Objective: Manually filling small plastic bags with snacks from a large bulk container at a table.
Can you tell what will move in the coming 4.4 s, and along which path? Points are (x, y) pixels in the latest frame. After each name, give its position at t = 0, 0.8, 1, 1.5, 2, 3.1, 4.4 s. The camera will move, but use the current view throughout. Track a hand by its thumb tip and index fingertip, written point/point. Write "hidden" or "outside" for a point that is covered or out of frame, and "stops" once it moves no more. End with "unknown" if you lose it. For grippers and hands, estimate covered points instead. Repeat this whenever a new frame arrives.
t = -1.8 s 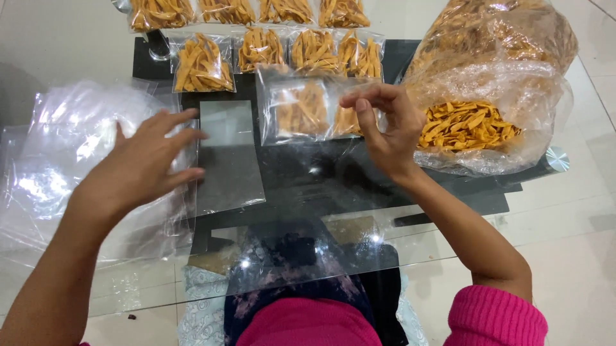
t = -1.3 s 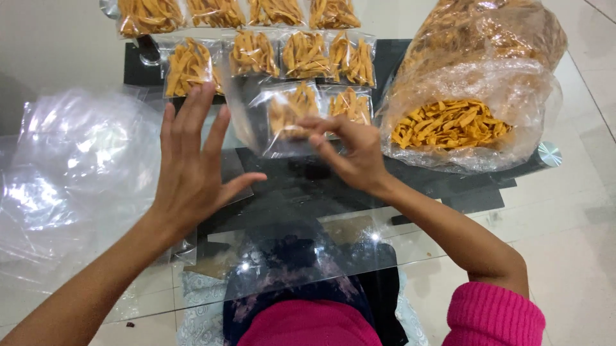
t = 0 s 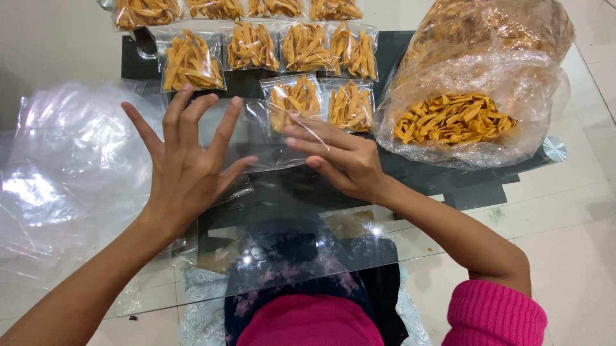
small clear plastic bag: (260, 135) (257, 158) (255, 148) (254, 136) (249, 143) (255, 151) (263, 156)
left hand: (260, 157)/(239, 100) (268, 188)/(247, 129) (260, 172)/(240, 125) (239, 150)/(230, 118) (225, 148)/(241, 123) (232, 153)/(246, 122) (239, 158)/(251, 126)
right hand: (309, 161)/(290, 143) (309, 168)/(305, 134) (383, 117)/(388, 128) (416, 115)/(416, 121) (434, 95)/(429, 104) (448, 98)/(438, 99) (408, 128)/(421, 127)

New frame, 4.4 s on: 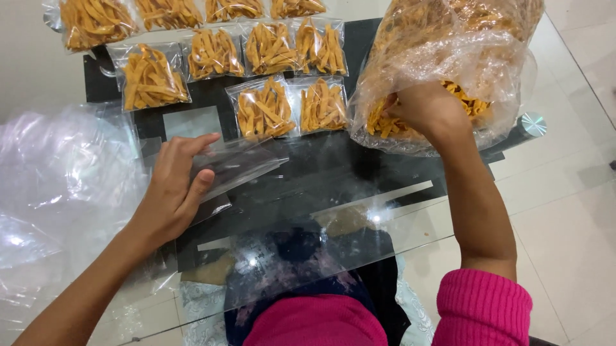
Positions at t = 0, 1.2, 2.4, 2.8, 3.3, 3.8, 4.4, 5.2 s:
small clear plastic bag: (236, 165) (243, 170) (227, 157) (227, 157) (242, 166) (247, 170) (243, 168) (242, 167)
orange snack strip: hidden (218, 180) (196, 166) (197, 165) (209, 171) stops
orange snack strip: hidden hidden hidden hidden (296, 140) (224, 180) (214, 179) (212, 178)
left hand: (210, 171)/(219, 136) (246, 201)/(229, 140) (230, 180)/(207, 131) (230, 181)/(210, 133) (242, 194)/(222, 143) (242, 197)/(230, 148) (238, 193)/(225, 147) (238, 194)/(226, 146)
right hand: (386, 118)/(400, 116) (292, 157)/(272, 151) (373, 125)/(386, 119) (399, 102)/(401, 107) (310, 148)/(310, 140) (292, 165)/(275, 154) (330, 109)/(346, 118) (386, 115)/(388, 135)

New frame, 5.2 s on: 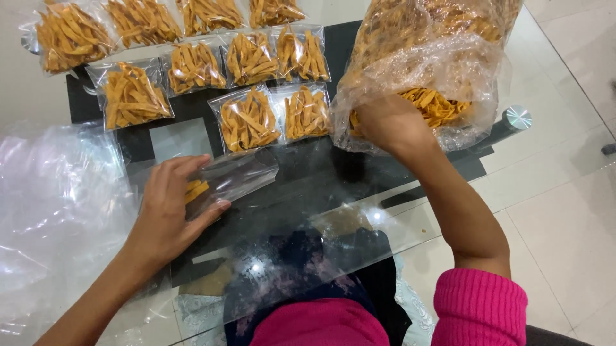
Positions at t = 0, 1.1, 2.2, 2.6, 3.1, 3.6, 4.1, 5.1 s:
small clear plastic bag: (226, 179) (226, 180) (225, 184) (225, 183) (223, 183) (214, 174) (215, 176) (222, 182)
orange snack strip: hidden hidden (262, 174) (258, 172) (209, 189) (199, 180) (201, 182) (207, 187)
left hand: (224, 206)/(208, 159) (224, 206)/(209, 160) (228, 209)/(212, 161) (225, 205)/(206, 157) (226, 206)/(204, 159) (215, 196)/(191, 155) (217, 198)/(195, 156) (225, 206)/(203, 160)
right hand: (370, 116)/(374, 136) (399, 105)/(387, 116) (272, 184)/(254, 175) (268, 173)/(260, 165) (280, 170)/(263, 151) (367, 129)/(369, 146) (377, 118)/(365, 126) (291, 160)/(286, 158)

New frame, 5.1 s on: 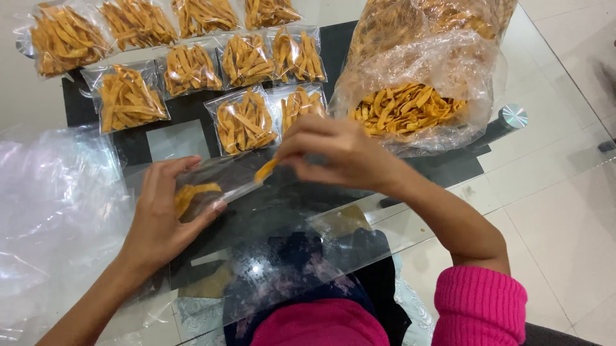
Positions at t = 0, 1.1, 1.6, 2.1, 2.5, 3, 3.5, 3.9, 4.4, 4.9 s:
small clear plastic bag: (218, 183) (197, 174) (194, 170) (218, 186) (230, 174) (225, 159) (217, 174) (222, 163) (214, 155) (223, 168)
orange snack strip: (267, 169) (188, 179) (186, 178) (207, 191) (238, 181) hidden hidden hidden hidden hidden
left hand: (221, 207)/(198, 161) (208, 192)/(164, 151) (207, 196)/(163, 152) (221, 205)/(198, 159) (213, 221)/(181, 147) (190, 191)/(201, 171) (220, 211)/(90, 139) (204, 193)/(180, 148) (198, 195)/(169, 140) (209, 206)/(184, 145)
right hand: (286, 161)/(280, 158) (377, 123)/(369, 129) (357, 119)/(370, 134) (265, 177)/(255, 173) (271, 160)/(270, 157) (263, 175)/(252, 168) (259, 167)/(237, 142) (266, 160)/(241, 124) (406, 112)/(399, 112) (378, 97)/(379, 103)

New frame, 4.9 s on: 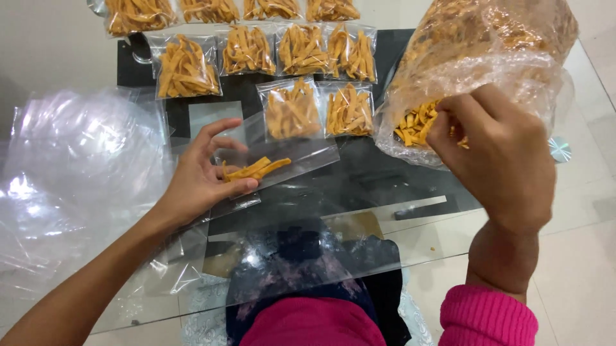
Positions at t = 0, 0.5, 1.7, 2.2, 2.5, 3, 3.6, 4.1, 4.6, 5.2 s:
small clear plastic bag: (274, 152) (275, 157) (260, 123) (280, 157) (277, 152) (276, 150) (241, 116) (257, 129) (276, 150) (282, 165)
orange snack strip: hidden (260, 157) (243, 136) (264, 157) hidden hidden hidden hidden hidden hidden
orange snack strip: hidden hidden hidden (304, 142) (272, 143) hidden hidden hidden hidden hidden
left hand: (256, 186)/(242, 123) (256, 190)/(244, 128) (245, 170)/(222, 115) (255, 191)/(247, 132) (251, 185)/(214, 107) (253, 182)/(231, 117) (239, 160)/(197, 109) (245, 170)/(213, 116) (252, 185)/(230, 123) (261, 192)/(246, 136)
right hand: (448, 107)/(447, 113) (337, 151)/(313, 126) (420, 135)/(419, 131) (328, 152)/(315, 131) (319, 166)/(307, 164) (331, 151)/(314, 146) (401, 115)/(431, 141) (417, 135)/(419, 123) (340, 137)/(322, 128) (324, 169)/(306, 161)

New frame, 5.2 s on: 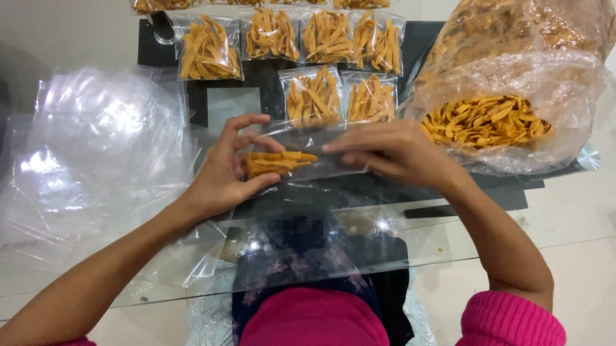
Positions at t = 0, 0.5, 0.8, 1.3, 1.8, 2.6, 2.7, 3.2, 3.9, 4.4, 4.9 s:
small clear plastic bag: (303, 154) (301, 163) (300, 163) (299, 166) (288, 140) (293, 142) (298, 151) (302, 146) (294, 131) stops
left hand: (280, 180)/(268, 122) (274, 181)/(268, 125) (272, 175)/(266, 125) (272, 172)/(268, 133) (264, 150)/(245, 106) (270, 155)/(252, 111) (274, 163)/(258, 113) (272, 174)/(261, 106) (268, 160)/(252, 109) stops
right hand: (346, 161)/(329, 151) (338, 177)/(302, 169) (329, 175)/(293, 160) (326, 179)/(291, 166) (382, 146)/(348, 126) (376, 136)/(361, 132) (349, 156)/(333, 148) (375, 151)/(356, 134) (490, 107)/(480, 119) (485, 115)/(477, 132) (480, 114)/(471, 130)

